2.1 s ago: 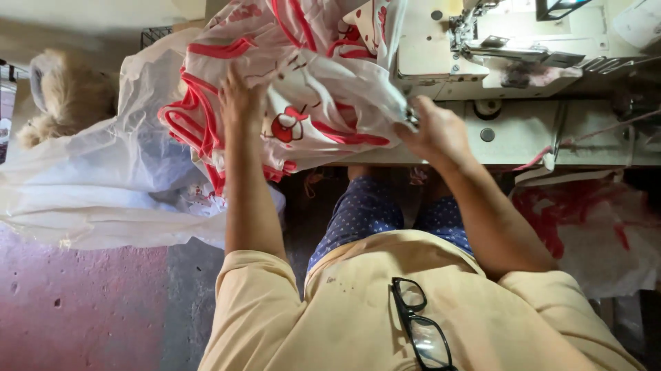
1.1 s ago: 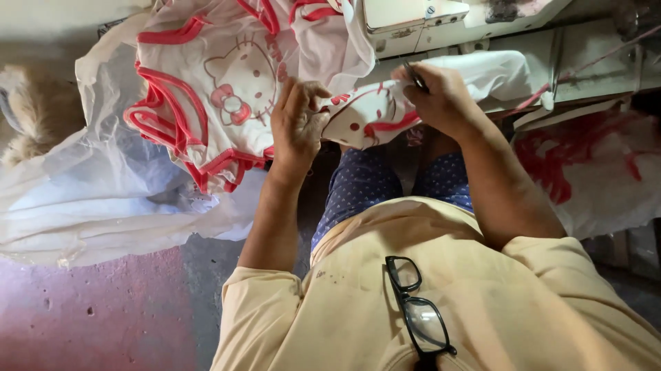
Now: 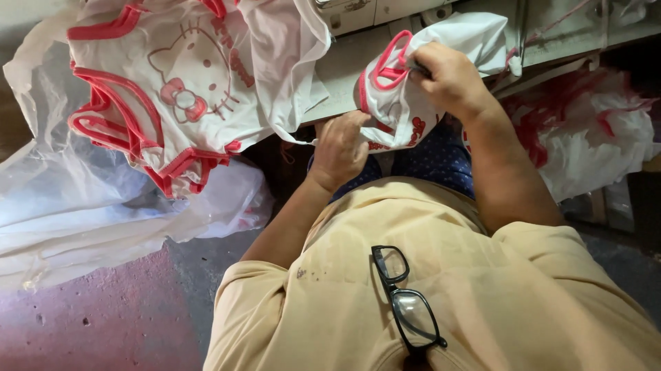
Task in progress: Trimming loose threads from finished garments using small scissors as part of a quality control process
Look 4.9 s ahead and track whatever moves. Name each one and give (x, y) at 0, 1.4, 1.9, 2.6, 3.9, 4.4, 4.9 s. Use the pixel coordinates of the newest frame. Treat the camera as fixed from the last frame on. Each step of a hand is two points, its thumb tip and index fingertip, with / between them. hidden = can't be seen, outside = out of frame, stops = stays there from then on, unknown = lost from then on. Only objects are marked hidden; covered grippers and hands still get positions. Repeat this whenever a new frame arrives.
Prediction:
white Hello Kitty top with red trim: (410, 95) (424, 92) (425, 88) (430, 73) (415, 86) (411, 86) (406, 84)
small black thread snips: (420, 70) (434, 64) (432, 65) (418, 85) (449, 38) (455, 33) (445, 48)
left hand: (357, 143)/(363, 119) (397, 93)/(396, 96) (399, 93)/(400, 94) (391, 87)/(398, 86) (360, 100)/(366, 97) (339, 101)/(356, 91) (356, 98)/(355, 101)
right hand: (414, 74)/(413, 68) (422, 61)/(416, 48) (414, 75)/(407, 67) (412, 95)/(409, 75) (430, 47)/(436, 57) (436, 42)/(440, 52) (425, 52)/(439, 30)

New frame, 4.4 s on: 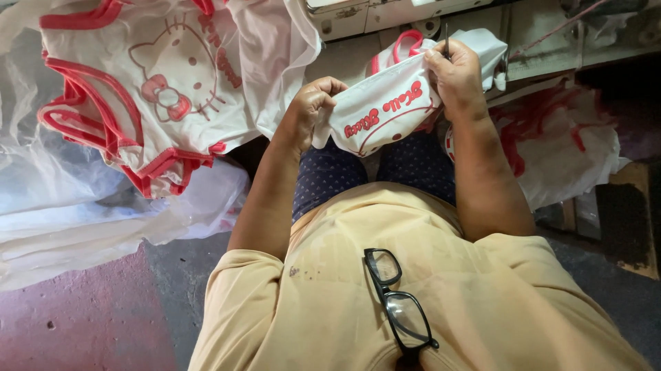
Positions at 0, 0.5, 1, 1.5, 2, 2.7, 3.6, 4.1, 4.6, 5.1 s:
white Hello Kitty top with red trim: (403, 95) (398, 93) (407, 85) (410, 84) (400, 89) (422, 76) (410, 90) (416, 86) stops
small black thread snips: (446, 45) (437, 60) (373, 102) (372, 99) (420, 48) (413, 85) (425, 71) (418, 78) (405, 84) (435, 71)
left hand: (331, 106)/(348, 97) (347, 103)/(347, 107) (353, 102)/(357, 106) (350, 105)/(355, 107) (356, 80)/(363, 61) (384, 85)/(390, 83) (385, 85)/(384, 93) (392, 93)/(397, 94) (386, 95)/(387, 100) (381, 97)/(378, 103)
right hand: (428, 52)/(432, 63) (418, 62)/(431, 42) (368, 110)/(367, 89) (368, 102)/(363, 89) (416, 57)/(409, 50) (405, 92)/(406, 70) (418, 83)/(418, 64) (398, 81)/(401, 81) (394, 86)/(405, 90) (413, 92)/(412, 92)

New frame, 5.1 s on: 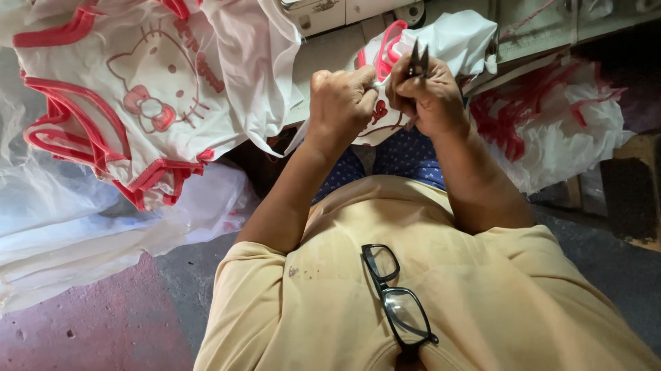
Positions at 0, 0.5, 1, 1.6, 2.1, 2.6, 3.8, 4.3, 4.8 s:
white Hello Kitty top with red trim: (403, 74) (400, 80) (396, 82) (405, 74) (406, 74) (397, 82) (399, 88) (395, 84) (404, 77)
small black thread snips: (418, 62) (463, 37) (398, 75) (384, 89) (380, 87) hidden (428, 74) (399, 78) (383, 97)
left hand: (366, 93)/(364, 99) (370, 106)/(357, 106) (358, 92)/(357, 98) (359, 93)/(363, 97) (364, 100)/(366, 102) (360, 99)/(360, 98) (365, 117)/(365, 120) (358, 105)/(355, 111) (358, 104)/(362, 105)
right hand: (398, 85)/(396, 85) (432, 59)/(430, 53) (388, 81)/(390, 61) (377, 96)/(376, 76) (371, 92)/(371, 73) (442, 75)/(453, 50) (412, 85)/(406, 61) (384, 84)/(387, 82) (374, 105)/(375, 86)

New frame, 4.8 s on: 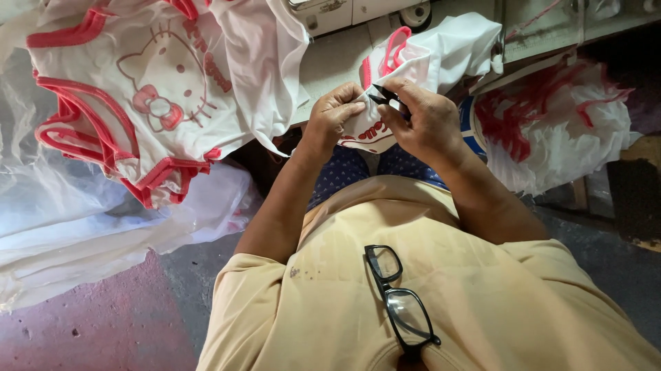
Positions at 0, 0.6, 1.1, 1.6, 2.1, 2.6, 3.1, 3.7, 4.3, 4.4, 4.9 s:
small black thread snips: (387, 98) (403, 99) (411, 80) (401, 88) (436, 72) (415, 95) (402, 98) (388, 101) (386, 102) (385, 103) (395, 85)
left hand: (363, 105)/(366, 107) (361, 107)/(364, 110) (371, 118)/(375, 117) (374, 120)/(380, 117) (369, 115)/(366, 114) (369, 119)/(372, 121) (372, 125)/(378, 122) (369, 108)/(371, 111) (366, 112)/(368, 116) (366, 112)/(367, 116) (363, 113)/(360, 118)
right hand: (378, 106)/(380, 88) (385, 106)/(383, 90) (392, 74)/(403, 93) (379, 95)/(384, 110) (415, 64)/(415, 72) (390, 112)/(394, 116) (426, 70)/(430, 81) (382, 107)/(377, 97) (378, 99)/(381, 105) (377, 101)/(381, 106) (419, 90)/(422, 89)

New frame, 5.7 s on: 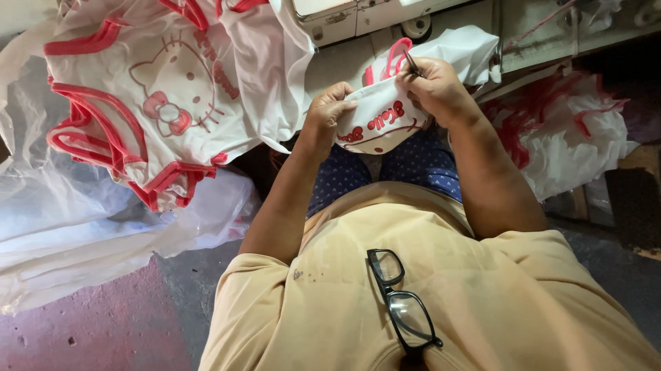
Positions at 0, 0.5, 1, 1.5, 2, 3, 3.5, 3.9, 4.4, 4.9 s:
white Hello Kitty top with red trim: (395, 101) (404, 83) (406, 81) (406, 81) (406, 82) (393, 101) (405, 84) (407, 83) (405, 82) (408, 93)
small black thread snips: (412, 65) (390, 94) (385, 95) (382, 100) (380, 100) (415, 69) (394, 100) (407, 93) (394, 97) (462, 52)
left hand: (355, 103)/(352, 105) (352, 102)/(359, 97) (359, 106)/(364, 101) (354, 107)/(360, 102) (359, 106)/(365, 105) (362, 115)/(364, 118) (360, 111)/(362, 121) (370, 116)/(381, 103) (368, 112)/(369, 116) (361, 111)/(360, 115)
right hand: (397, 75)/(408, 83) (388, 101)/(387, 83) (380, 103)/(378, 86) (378, 105)/(377, 89) (374, 106)/(371, 90) (403, 75)/(410, 79) (386, 105)/(396, 102) (388, 110)/(385, 104) (384, 101)/(387, 102) (446, 39)/(464, 66)

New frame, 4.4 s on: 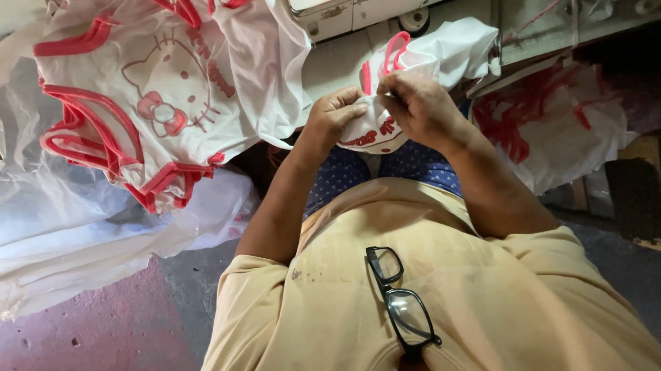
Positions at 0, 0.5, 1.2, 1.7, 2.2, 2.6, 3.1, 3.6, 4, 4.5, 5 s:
white Hello Kitty top with red trim: (403, 78) (406, 89) (390, 93) (405, 76) (395, 92) (392, 90) (406, 79) (403, 82) (405, 79) (406, 81) (399, 82)
small black thread snips: (393, 94) (460, 47) (405, 82) (380, 91) (450, 88) (399, 73) (378, 97) (385, 86) (377, 98) (378, 93) (387, 91)
left hand: (366, 109)/(367, 114) (358, 108)/(358, 112) (343, 96)/(349, 100) (354, 96)/(362, 96) (353, 101)/(352, 112) (358, 104)/(359, 106) (352, 96)/(361, 99) (355, 99)/(362, 101) (353, 104)/(359, 103) (360, 106)/(359, 109) (357, 111)/(360, 104)
right hand: (382, 98)/(385, 99) (444, 33)/(463, 60) (386, 88)/(392, 61) (374, 99)/(373, 78) (443, 100)/(435, 110) (378, 86)/(380, 101) (370, 104)/(373, 86) (371, 92)/(369, 79) (371, 106)/(371, 88) (370, 102)/(371, 87) (369, 95)/(370, 91)

